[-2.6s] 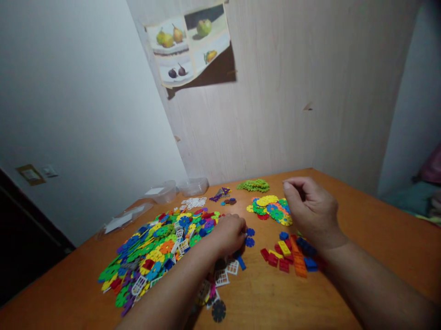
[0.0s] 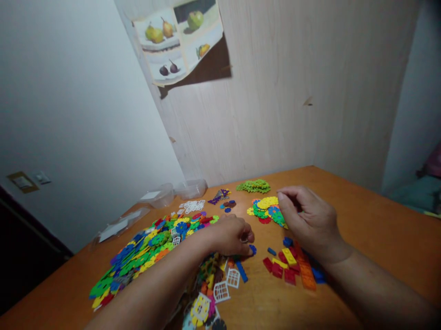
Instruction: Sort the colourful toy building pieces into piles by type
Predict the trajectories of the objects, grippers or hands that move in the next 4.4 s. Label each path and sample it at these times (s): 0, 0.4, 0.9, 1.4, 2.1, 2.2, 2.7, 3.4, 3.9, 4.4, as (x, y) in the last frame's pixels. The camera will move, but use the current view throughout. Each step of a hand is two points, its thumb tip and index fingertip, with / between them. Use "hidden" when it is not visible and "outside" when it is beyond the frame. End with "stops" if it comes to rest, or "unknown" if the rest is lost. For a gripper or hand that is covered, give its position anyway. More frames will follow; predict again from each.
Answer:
small blue gear disc: (252, 249) (253, 243) (226, 210) hidden hidden hidden hidden hidden hidden hidden
orange gear disc: (239, 228) (239, 228) (239, 228) (239, 228) (239, 228) (239, 228) (239, 228) (239, 229) (254, 208) (265, 204)
left hand: (251, 255)/(250, 246) (251, 247)/(250, 240) (232, 208)/(225, 204) unknown

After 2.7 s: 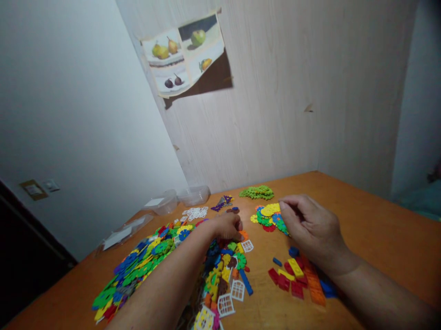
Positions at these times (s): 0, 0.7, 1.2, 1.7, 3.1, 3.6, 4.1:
orange gear disc: (244, 236) (243, 237) (257, 215) (270, 211) stops
lime green gear disc: (218, 227) (218, 227) (218, 227) (218, 227) (218, 227) (218, 222) (243, 213)
left hand: (241, 243)/(240, 233) (240, 246)/(240, 234) (255, 212)/(252, 211) (258, 208)/(256, 204) (214, 234)/(216, 230) (219, 231)/(220, 222) (243, 215)/(244, 215)

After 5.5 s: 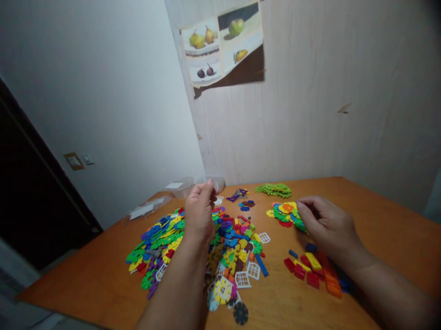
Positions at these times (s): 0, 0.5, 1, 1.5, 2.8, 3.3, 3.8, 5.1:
white window frame piece: hidden hidden (252, 250) (256, 260) (244, 238) hidden hidden hidden
left hand: (212, 182)/(212, 193) (194, 188)/(197, 207) (193, 190)/(196, 205) (195, 190)/(198, 206) (182, 193)/(183, 207) (180, 195)/(183, 209) (181, 195)/(184, 209) (184, 195)/(185, 207)
right hand: (299, 207)/(297, 207) (262, 250)/(259, 250) (257, 247)/(260, 252) (260, 243)/(260, 247) (247, 236)/(252, 243) (224, 202)/(227, 205) (219, 197)/(222, 197) (262, 259)/(264, 249)

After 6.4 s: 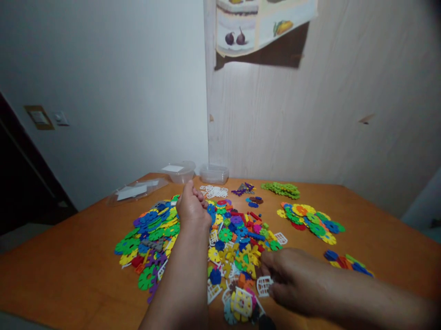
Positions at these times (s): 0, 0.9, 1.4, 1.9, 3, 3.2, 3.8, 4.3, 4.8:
small orange block: (281, 276) (281, 276) (282, 273) (282, 271) (320, 266) hidden hidden hidden hidden
long blue brick: (290, 276) (290, 276) (290, 276) (290, 276) (290, 276) (290, 276) (287, 263) (333, 252) hidden

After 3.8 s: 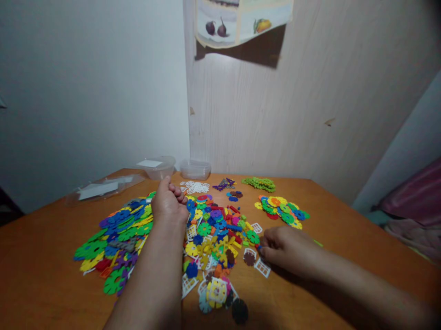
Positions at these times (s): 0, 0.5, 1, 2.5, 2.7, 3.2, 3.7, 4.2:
white window frame piece: (250, 253) (250, 253) (250, 253) (250, 253) (250, 253) (250, 253) (252, 258) (255, 263)
long blue brick: (260, 250) (298, 237) hidden hidden hidden hidden hidden hidden
left hand: (172, 176)/(170, 191) (172, 176)/(168, 190) (170, 176)/(168, 190) (166, 179)/(168, 192) (182, 174)/(184, 190) (227, 195)/(221, 203) (238, 203)/(229, 215) (232, 197)/(222, 210)
right hand: (267, 249)/(272, 254) (300, 236)/(307, 243) (280, 262)/(280, 264) (204, 193)/(207, 194) (224, 210)/(228, 209) (264, 253)/(259, 253) unknown

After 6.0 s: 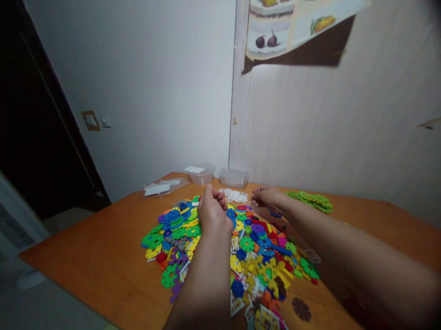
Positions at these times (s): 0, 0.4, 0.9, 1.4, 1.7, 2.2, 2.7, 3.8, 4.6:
small white window piece: (312, 256) (309, 249) (306, 243) hidden hidden hidden hidden hidden hidden
small lime green block: hidden hidden hidden hidden hidden (289, 246) (333, 252) outside outside
green gear disc: (309, 269) (309, 269) (309, 269) (309, 269) (309, 269) (309, 269) (309, 269) (309, 267) (307, 257)

